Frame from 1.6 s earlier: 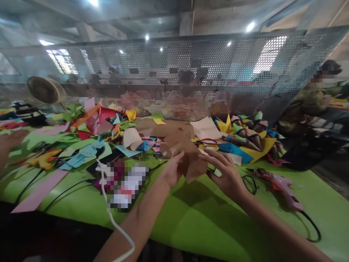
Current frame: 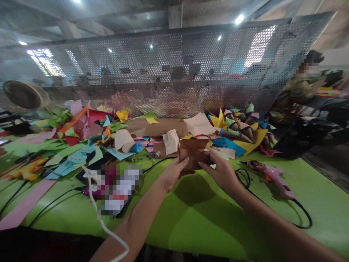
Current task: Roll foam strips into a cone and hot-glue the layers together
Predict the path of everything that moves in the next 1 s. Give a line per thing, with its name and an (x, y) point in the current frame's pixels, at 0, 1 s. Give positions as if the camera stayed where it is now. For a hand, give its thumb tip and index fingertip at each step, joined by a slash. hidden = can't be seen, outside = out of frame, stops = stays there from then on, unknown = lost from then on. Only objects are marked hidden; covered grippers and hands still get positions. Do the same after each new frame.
left hand: (192, 158)/(193, 155) (198, 163)/(197, 160)
right hand: (201, 162)/(200, 157) (203, 154)/(202, 158)

